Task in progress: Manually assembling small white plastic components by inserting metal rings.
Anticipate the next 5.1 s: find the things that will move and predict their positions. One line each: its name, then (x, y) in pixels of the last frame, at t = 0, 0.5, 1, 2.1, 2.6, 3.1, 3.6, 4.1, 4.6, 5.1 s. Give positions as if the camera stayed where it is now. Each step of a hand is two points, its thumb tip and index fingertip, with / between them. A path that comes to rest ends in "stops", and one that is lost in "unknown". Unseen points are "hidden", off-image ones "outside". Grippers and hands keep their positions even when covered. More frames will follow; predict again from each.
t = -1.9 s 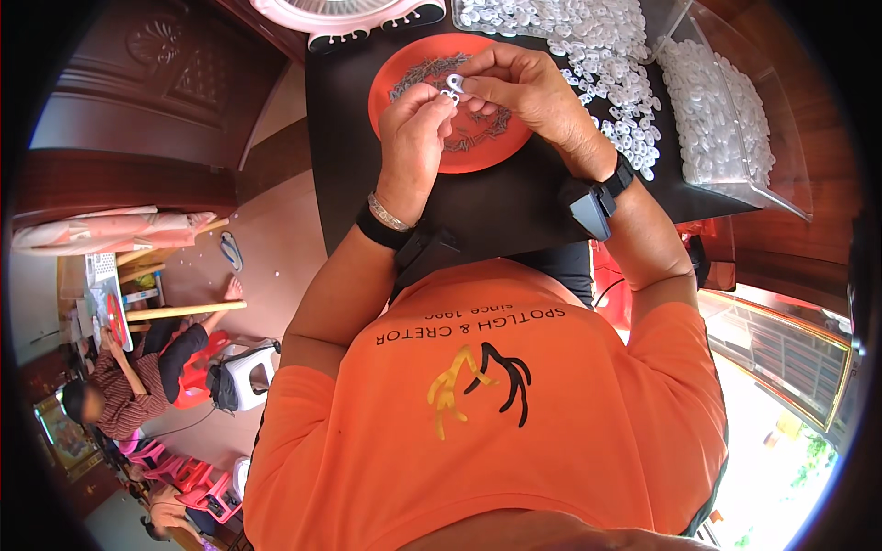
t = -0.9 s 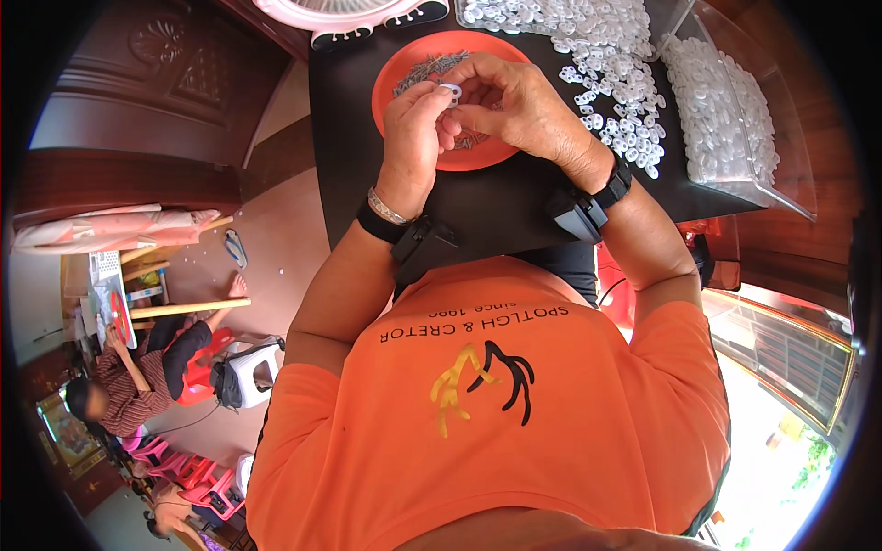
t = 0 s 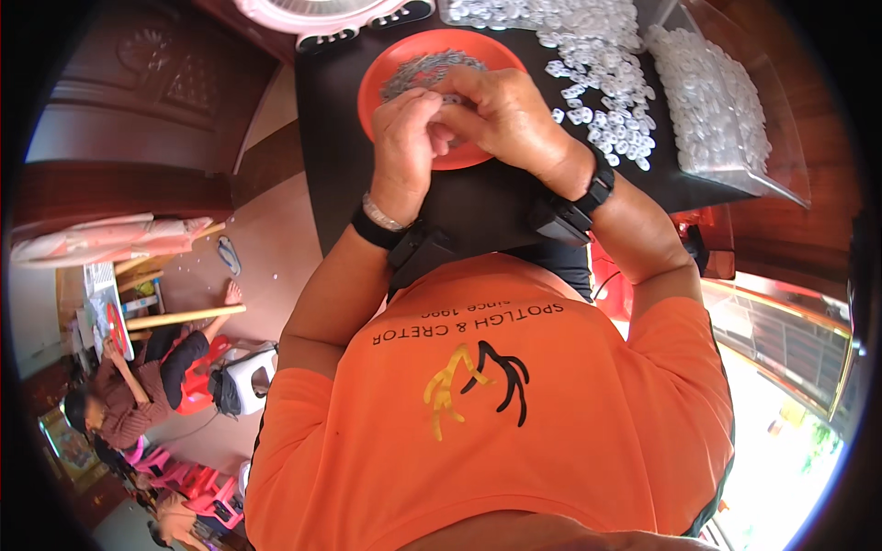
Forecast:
left hand: (426, 94)/(448, 108) (436, 91)/(456, 107) (473, 118)/(478, 140) (519, 191)/(507, 185) (514, 180)/(499, 178) (510, 168)/(487, 177) (513, 175)/(486, 184) (509, 158)/(491, 165) (475, 117)/(472, 127) (451, 93)/(465, 107)
right hand: (437, 113)/(440, 100) (658, 2)/outside outside (570, 88)/(545, 65) (545, 68)/(527, 51) (481, 45)/(452, 47) (574, 91)/(552, 77) (586, 169)/(589, 156) (577, 149)/(584, 144) (462, 87)/(461, 84)

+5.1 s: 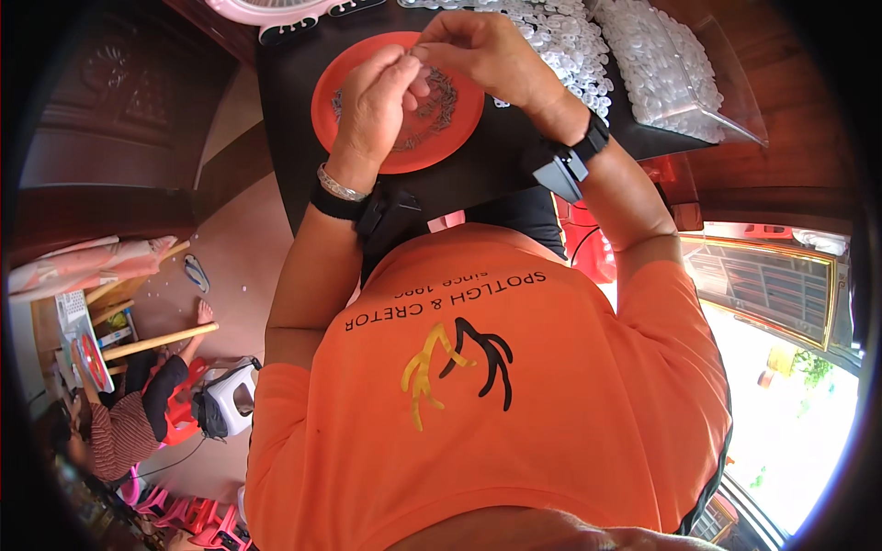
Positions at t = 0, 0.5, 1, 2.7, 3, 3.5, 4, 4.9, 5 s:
white plastic inner piece: (409, 52) (387, 54) (371, 51) (411, 61) (416, 72) stops
left hand: (415, 59)/(428, 74) (390, 54)/(402, 73) (368, 56)/(377, 77) (409, 63)/(423, 78) (413, 73)/(418, 90) stops
right hand: (425, 54)/(423, 53) (398, 47)/(395, 57) (415, 110)/(415, 101) (425, 50)/(416, 42) (431, 55)/(420, 47) (427, 57)/(417, 48) (425, 61)/(416, 53) (422, 60)/(425, 62) (421, 62)/(424, 63)

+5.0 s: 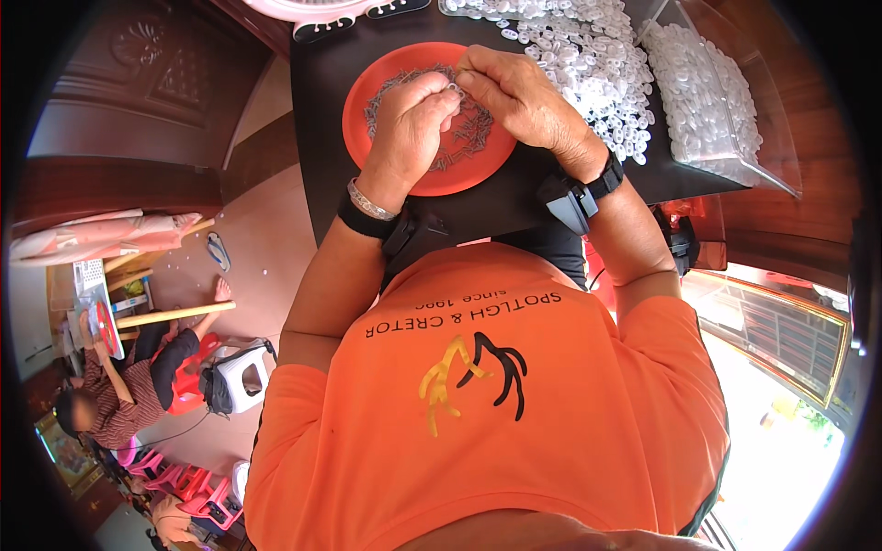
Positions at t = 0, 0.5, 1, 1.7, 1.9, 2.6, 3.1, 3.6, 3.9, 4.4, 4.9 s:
white plastic inner piece: (453, 90) (436, 78) (442, 77) (410, 60) (404, 62) (410, 65) (427, 72) stops
small metal spring: (445, 73) (440, 70) (448, 68) (411, 48) (406, 50) (410, 52) (432, 63) (432, 65) hidden hidden hidden
white plastic two-hole shell: hidden hidden (562, 89) (432, 57) (431, 61) (429, 66) (442, 49) (435, 54) (429, 63) stops
left hand: (453, 94)/(453, 110) (434, 81)/(439, 101) (438, 78)/(443, 100) (397, 64)/(419, 80) (391, 64)/(413, 80) (398, 64)/(415, 81) (424, 75)/(431, 91) (425, 76)/(432, 94) (427, 76)/(433, 95) (419, 73)/(435, 80) (413, 72)/(432, 77)
right hand: (460, 80)/(464, 80) (552, 35)/(553, 35) (566, 94)/(565, 81) (445, 49)/(432, 41) (445, 54)/(433, 49) (436, 67)/(422, 62) (452, 48)/(435, 42) (445, 50)/(433, 47) (442, 59)/(429, 54) (432, 80)/(419, 61) (430, 90)/(417, 61)

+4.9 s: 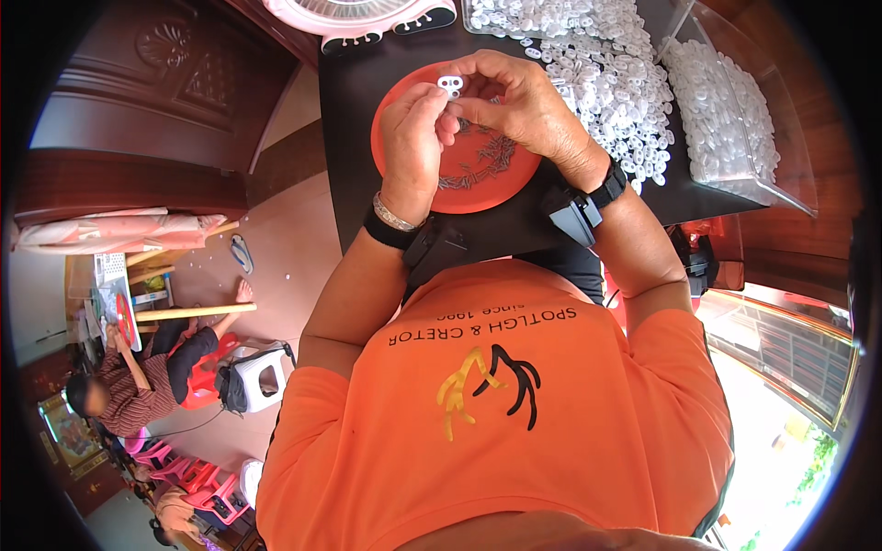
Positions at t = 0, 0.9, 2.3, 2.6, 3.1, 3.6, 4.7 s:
left hand: (440, 91)/(459, 95) (436, 87)/(453, 98) (432, 86)/(452, 95) (427, 87)/(448, 107) (441, 87)/(457, 105) (450, 86)/(464, 105) (478, 89)/(486, 100)
right hand: (456, 109)/(445, 80) (446, 119)/(441, 87) (447, 116)/(441, 88) (550, 34)/(566, 13) (589, 56)/(591, 43) (567, 85)/(569, 80) (587, 81)/(589, 72)

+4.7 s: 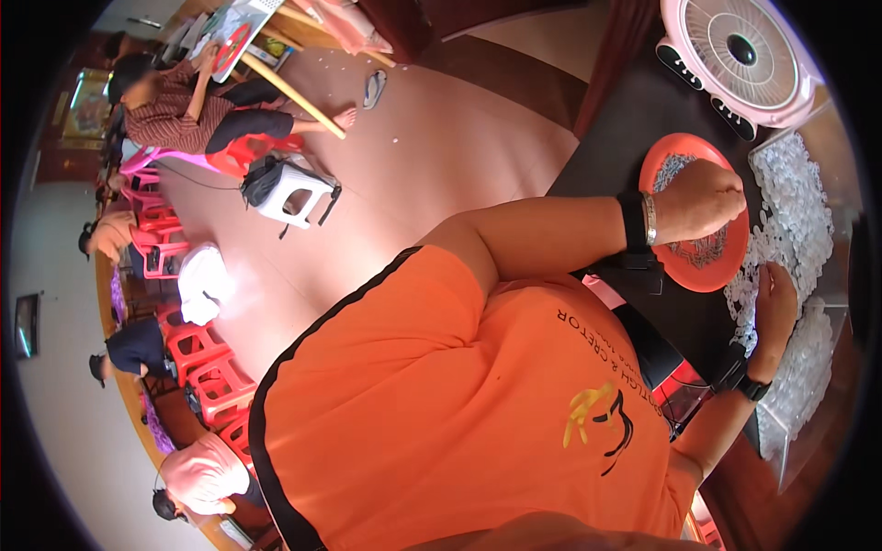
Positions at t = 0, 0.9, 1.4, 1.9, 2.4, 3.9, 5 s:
white plastic inner piece: hidden (746, 204) (744, 204) (743, 204) (738, 203) (735, 186) (732, 196)
left hand: (735, 206)/(727, 215) (739, 217)/(731, 225) (737, 213)/(725, 219) (741, 202)/(732, 213) (731, 195)/(720, 208) (735, 175)/(731, 194) (728, 186)/(729, 201)
right hand: (766, 268)/(770, 264) (748, 221)/(748, 206) (737, 219)/(741, 209) (741, 218)/(744, 202) (742, 221)/(746, 206) (727, 213)/(726, 199) (734, 205)/(723, 205)

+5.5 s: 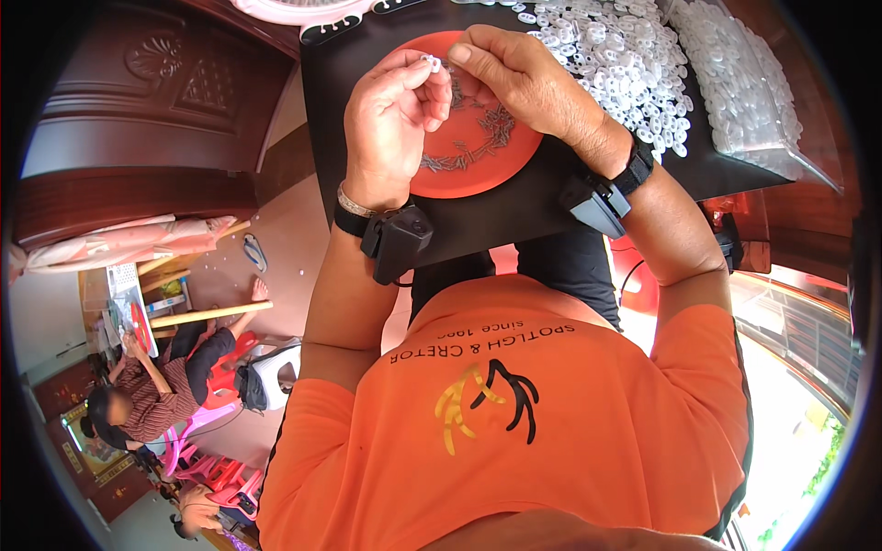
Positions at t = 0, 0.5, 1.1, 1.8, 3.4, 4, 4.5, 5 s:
white plastic inner piece: (431, 63) (424, 60) (431, 64) (452, 74) (446, 69) (439, 62) (443, 64) (451, 71)
white plastic two-hole shell: hidden hidden hidden hidden hidden hidden (480, 40) (465, 52)
left hand: (416, 64)/(436, 70) (413, 62)/(432, 68) (419, 63)/(438, 74) (445, 72)/(450, 92) (446, 74)/(449, 95) (438, 64)/(443, 86) (434, 64)/(452, 79) (446, 70)/(459, 86)
right hand: (454, 61)/(457, 71) (459, 59)/(460, 72) (462, 60)/(463, 64) (468, 63)/(472, 69) (520, 21)/(520, 19) (555, 36)/(556, 32) (493, 36)/(476, 28) (478, 49)/(460, 41)

